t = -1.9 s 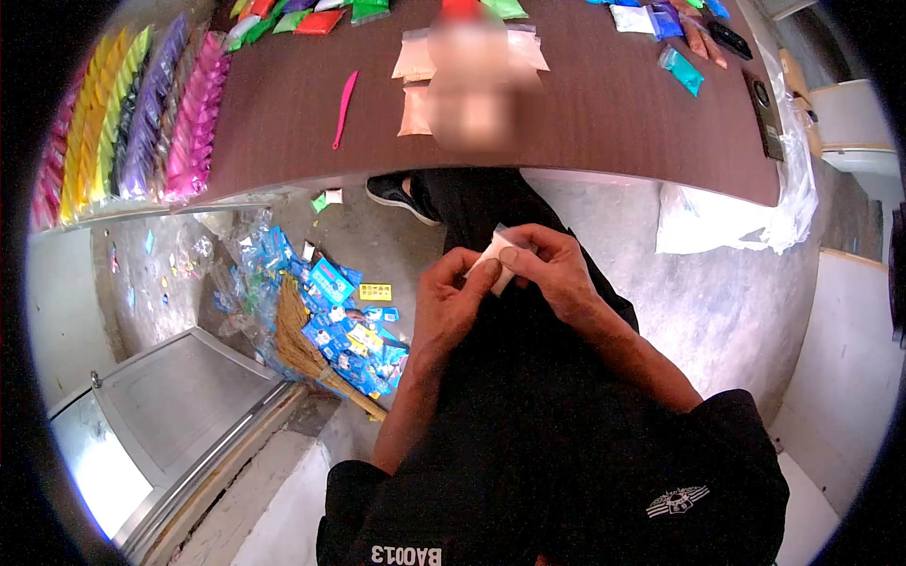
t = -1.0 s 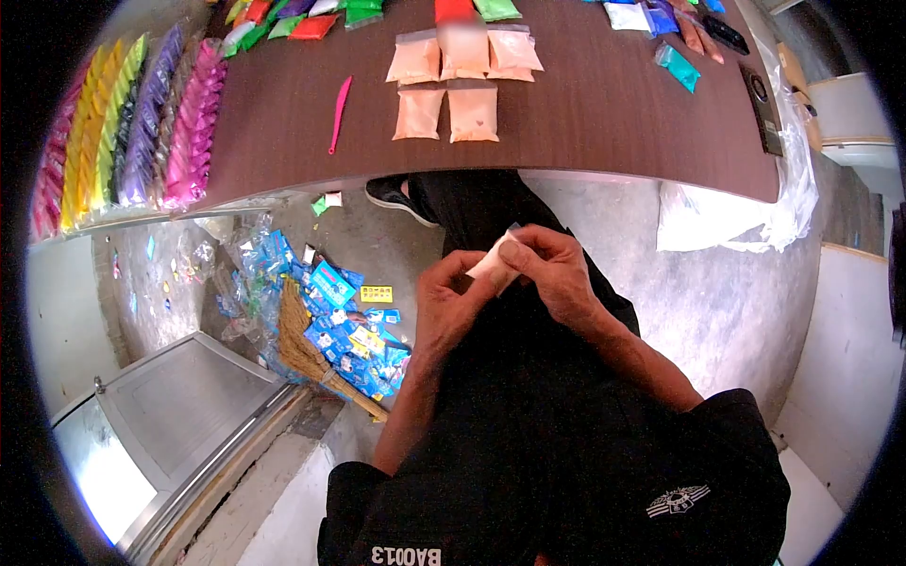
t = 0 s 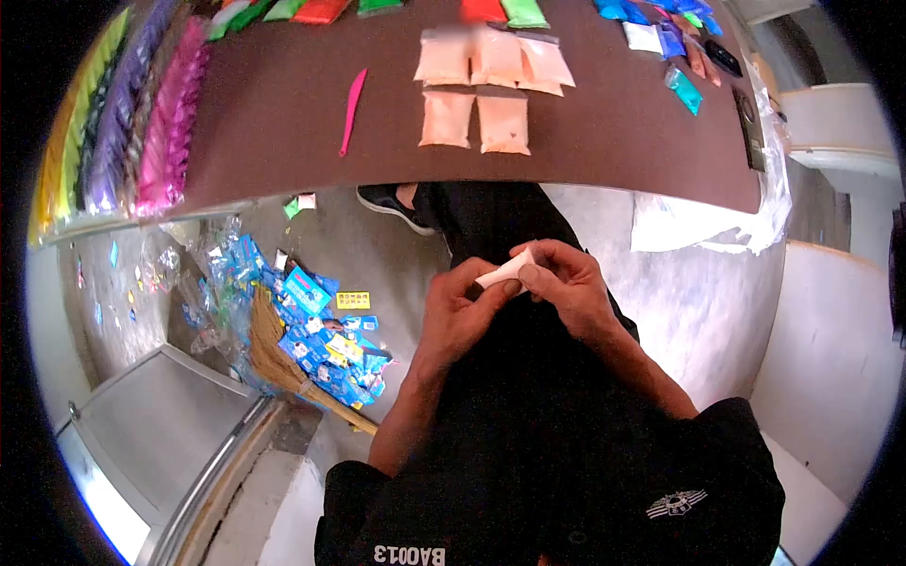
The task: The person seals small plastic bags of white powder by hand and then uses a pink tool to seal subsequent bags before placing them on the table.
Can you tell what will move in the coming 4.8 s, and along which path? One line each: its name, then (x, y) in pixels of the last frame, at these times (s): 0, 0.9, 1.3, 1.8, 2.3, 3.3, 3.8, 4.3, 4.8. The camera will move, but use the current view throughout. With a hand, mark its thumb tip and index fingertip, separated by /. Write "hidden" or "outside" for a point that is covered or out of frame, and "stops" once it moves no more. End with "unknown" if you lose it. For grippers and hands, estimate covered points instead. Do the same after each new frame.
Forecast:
small zip bag of pale peach powder: (507, 270) (585, 264) (613, 284) (631, 319) (628, 251) (652, 139) (645, 130) (647, 138) (645, 116)
left hand: (511, 284)/(505, 277) (605, 282)/(584, 262) (641, 305)/(616, 285) (657, 326)/(633, 309) (648, 255)/(623, 246) (648, 111)/(639, 117) (642, 114)/(632, 111) (644, 119)/(634, 119) (647, 124)/(634, 124)
right hand: (526, 267)/(516, 261) (609, 257)/(597, 254) (630, 272)/(616, 266) (655, 299)/(642, 294) (658, 240)/(645, 230) (671, 122)/(664, 117) (661, 119)/(655, 112) stops

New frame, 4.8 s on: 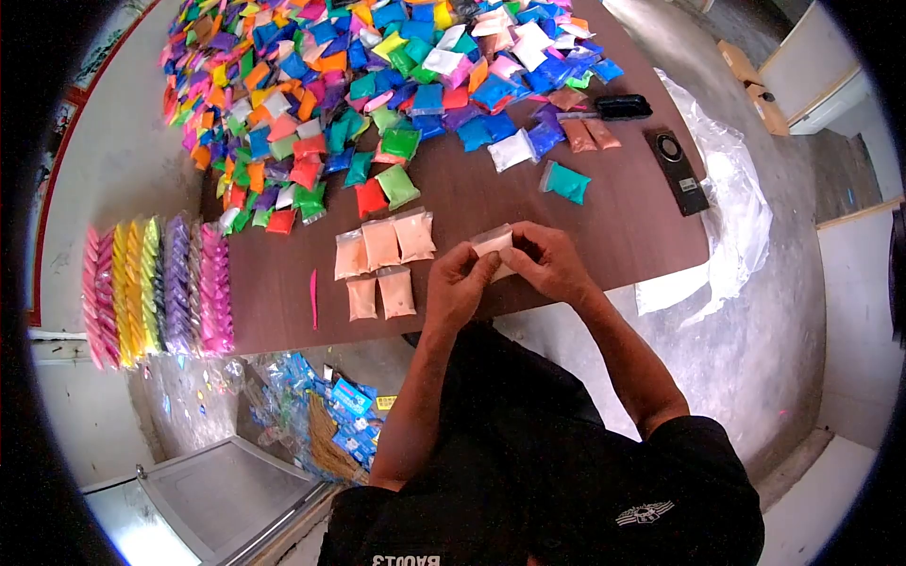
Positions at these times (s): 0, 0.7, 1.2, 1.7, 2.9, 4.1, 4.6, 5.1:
small zip bag of pale peach powder: (494, 250) (499, 243) (500, 237) (504, 246) (507, 265) (505, 254) (504, 247) (505, 241)
right hand: (505, 254)/(505, 242) (509, 247)/(506, 231) (510, 245)/(508, 231) (512, 243)/(509, 235) (511, 248)/(508, 245) (512, 246)/(510, 236) (514, 242)/(510, 233) (514, 238)/(513, 224)

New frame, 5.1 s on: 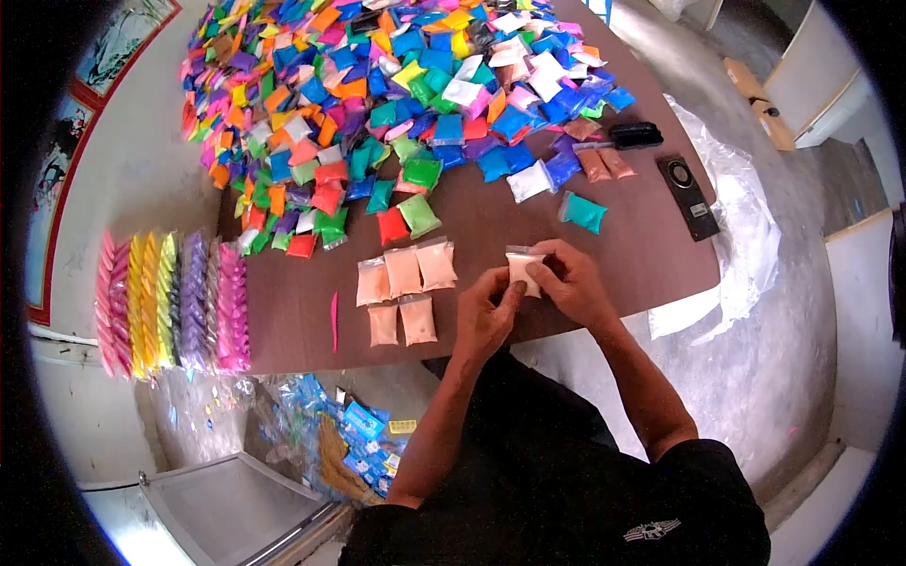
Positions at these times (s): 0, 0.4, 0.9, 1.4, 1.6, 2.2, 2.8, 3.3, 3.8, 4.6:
small zip bag of pale peach powder: (525, 270) (523, 276) (517, 280) (521, 281) (545, 284) (555, 290) (556, 288) (562, 288) (557, 297) (557, 296)
pink plastic knife tool: (334, 321) (334, 321) (333, 323) (332, 321) (321, 313) (528, 299) (527, 282) (544, 277) (537, 293) (531, 286)
left hand: (521, 285)/(516, 271) (508, 307)/(493, 287) (342, 339)/(330, 331) (323, 325)/(322, 321) (317, 324)/(317, 321) (527, 301)/(524, 296) (532, 275)/(522, 278) (552, 270)/(541, 271) (540, 292)/(530, 296) (536, 282)/(525, 285)
right hand: (534, 267)/(533, 254) (527, 270)/(526, 250) (521, 282)/(526, 259) (523, 307)/(522, 281) (551, 313)/(547, 286) (552, 319)/(555, 288) (553, 317)/(556, 293) (563, 312)/(558, 295) (564, 310)/(561, 295) (564, 305)/(566, 291)

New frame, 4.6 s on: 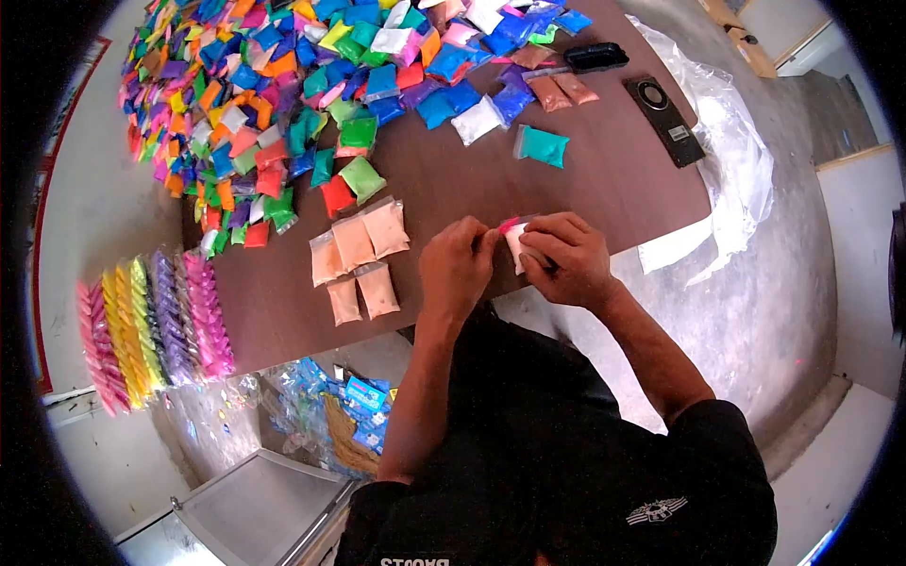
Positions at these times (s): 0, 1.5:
left hand: (495, 232)/(484, 236) (506, 246)/(495, 253)

